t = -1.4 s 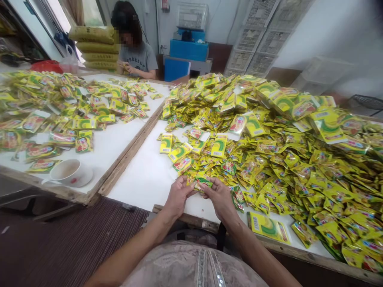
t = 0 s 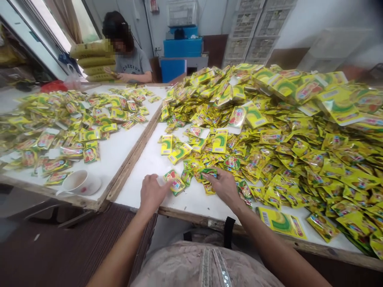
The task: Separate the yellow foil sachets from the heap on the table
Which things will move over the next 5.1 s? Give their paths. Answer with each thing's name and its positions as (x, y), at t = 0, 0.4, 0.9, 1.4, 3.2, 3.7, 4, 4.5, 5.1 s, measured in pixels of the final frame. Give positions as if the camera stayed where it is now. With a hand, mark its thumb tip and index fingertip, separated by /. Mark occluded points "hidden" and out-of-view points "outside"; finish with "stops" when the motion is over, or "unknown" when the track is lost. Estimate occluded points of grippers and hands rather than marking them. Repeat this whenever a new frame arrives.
yellow-green printed pouch: (174, 183) (181, 183) (189, 190) (186, 198) (110, 135) stops
yellow-green printed pouch: (180, 152) (180, 152) (180, 152) (180, 152) (184, 152) (186, 184) (184, 176) (183, 185) (191, 190)
small bunch of foil sachets: (208, 173) (189, 161) (203, 170) (194, 179) hidden hidden hidden hidden hidden
small bunch of foil sachets: hidden hidden hidden hidden (246, 165) (213, 163) (216, 167) (210, 167) (206, 170)
left hand: (169, 180)/(160, 176) (182, 185)/(173, 179) (189, 184)/(182, 183) (192, 191)/(190, 183) (190, 162)/(178, 151) (185, 180)/(184, 176) (189, 187)/(180, 171) (186, 183)/(187, 175) (192, 186)/(191, 181)
right hand: (204, 172)/(204, 172) (185, 162)/(183, 159) (198, 173)/(200, 174) (196, 184)/(193, 180) (241, 163)/(242, 156) (207, 163)/(209, 154) (208, 166)/(213, 158) (200, 170)/(202, 163) (205, 172)/(205, 172)

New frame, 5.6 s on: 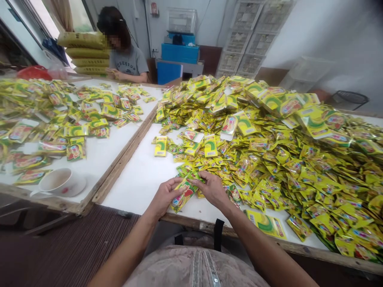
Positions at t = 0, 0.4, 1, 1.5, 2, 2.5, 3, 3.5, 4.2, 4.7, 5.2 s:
yellow-green printed pouch: (181, 196) (181, 197) (179, 200) (179, 194) (93, 145) stops
yellow-green printed pouch: (210, 145) (210, 145) (210, 145) (210, 145) (208, 146) (157, 181) (161, 191) (165, 194) (165, 192) (158, 189) (160, 189)
small yellow foil sachet: hidden hidden hidden hidden hidden (175, 157) (176, 167) (180, 164) (174, 178) (164, 174) (164, 175)
small green foil sachet: hidden hidden hidden hidden (177, 180) (177, 180) (177, 180) (177, 180) (177, 180) (177, 180) (179, 173)
left hand: (186, 190)/(185, 181) (185, 189)/(185, 179) (184, 190)/(185, 182) (188, 189)/(190, 184) (146, 145)/(143, 145) (161, 171)/(154, 170) (163, 182)/(157, 176) (168, 186)/(165, 179) (168, 185)/(166, 180) (161, 181)/(159, 178) (162, 181)/(159, 178)
right hand: (190, 179)/(199, 186) (190, 182)/(192, 185) (189, 186)/(188, 179) (183, 184)/(184, 167) (211, 152)/(216, 145) (178, 163)/(172, 155) (180, 165)/(175, 158) (181, 163)/(177, 157) (170, 175)/(170, 174) (173, 168)/(167, 162) (182, 174)/(180, 175)

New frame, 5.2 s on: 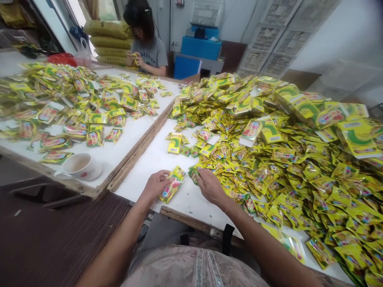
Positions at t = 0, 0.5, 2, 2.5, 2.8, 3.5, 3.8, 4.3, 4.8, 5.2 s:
yellow-green printed pouch: (171, 186) (182, 190) hidden (124, 124) stops
yellow-green printed pouch: (175, 143) (175, 143) (175, 143) (178, 141) (177, 156) (197, 193) (198, 199) (186, 190) (188, 195) (191, 198)
small bunch of foil sachets: hidden hidden hidden hidden (208, 161) (212, 179) (212, 188) (196, 177) hidden hidden
left hand: (176, 179)/(172, 175) (188, 183)/(185, 178) unknown
right hand: (196, 175)/(194, 175) (198, 173)/(194, 171) (196, 158)/(191, 155) (194, 165)/(190, 161) (208, 164)/(204, 160) (215, 178)/(222, 180) (210, 189)/(219, 191) (218, 185)/(209, 183) (216, 177)/(212, 176) (202, 181)/(201, 185)

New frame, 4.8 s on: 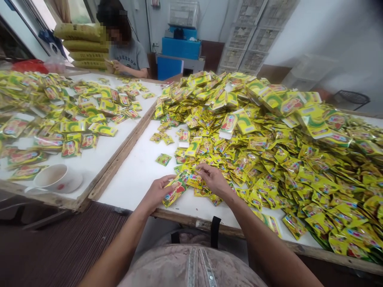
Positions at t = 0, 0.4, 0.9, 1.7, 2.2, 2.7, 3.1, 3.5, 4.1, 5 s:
yellow-green printed pouch: (174, 192) (176, 195) (176, 190) (171, 185) (112, 133) stops
yellow-green printed pouch: (193, 147) (193, 147) (193, 147) (193, 147) (184, 151) (152, 175) (160, 182) (171, 185) (177, 193) (174, 191)
small bunch of foil sachets: hidden hidden hidden hidden hidden hidden (192, 165) (193, 179) (189, 180) (183, 178)
left hand: (179, 185)/(178, 177) (180, 188)/(180, 180) (180, 184)/(180, 178) (174, 178)/(176, 173) (147, 147)/(148, 149) (157, 168)/(158, 168) (163, 174)/(162, 170) (175, 179)/(172, 176) (181, 187)/(181, 181) (179, 183)/(176, 178)
right hand: (198, 171)/(195, 171) (185, 177)/(185, 181) (187, 181)/(186, 169) (177, 175)/(174, 162) (191, 155)/(183, 151) (183, 162)/(176, 156) (195, 160)/(193, 160) (195, 178)/(200, 177) (186, 181)/(187, 178) (196, 170)/(197, 168)

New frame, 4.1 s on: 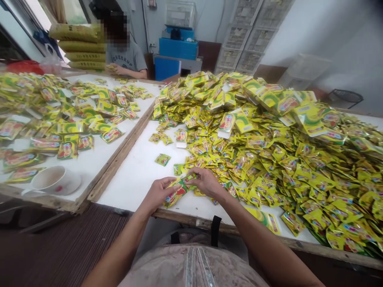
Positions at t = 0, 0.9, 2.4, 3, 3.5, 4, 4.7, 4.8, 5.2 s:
yellow-green printed pouch: (176, 193) (173, 191) (174, 193) (174, 197) (177, 196) (147, 168) (112, 135) stops
small green foil sachet: (163, 159) (163, 159) (163, 159) (163, 159) (163, 159) (163, 159) (169, 158) (173, 160) (188, 162)
small yellow foil sachet: hidden hidden hidden hidden hidden (190, 160) (197, 158) (197, 158) (202, 160)
right hand: (184, 181)/(185, 178) (195, 170)/(195, 167) (187, 181)/(187, 169) (187, 187)/(190, 173) (180, 191)/(180, 176) (190, 165)/(186, 156) (194, 160)/(196, 155) (193, 162)/(194, 157) (198, 162)/(197, 159)

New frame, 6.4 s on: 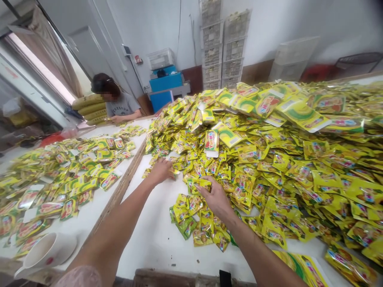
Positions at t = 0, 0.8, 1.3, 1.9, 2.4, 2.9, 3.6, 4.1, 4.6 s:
yellow-green printed pouch: (174, 167) (178, 216) (179, 217) (174, 219) (171, 220) (95, 188) (104, 186) stops
small yellow foil sachet: (200, 185) (193, 199) (191, 202) hidden hidden hidden hidden hidden hidden
left hand: (171, 176)/(173, 168) (175, 207)/(173, 208) (179, 210)/(178, 204) (173, 209)/(173, 205) (174, 207)/(174, 204) (116, 188)/(102, 182) (172, 195)/(164, 196) (181, 211)/(175, 206) (175, 206)/(174, 203)
right hand: (196, 187)/(198, 182) (187, 204)/(188, 200) (189, 206)/(189, 204) (182, 207)/(187, 193) (178, 212)/(180, 196) (200, 211)/(187, 199) (195, 194)/(195, 188) (184, 207)/(180, 197) (186, 203)/(195, 195)

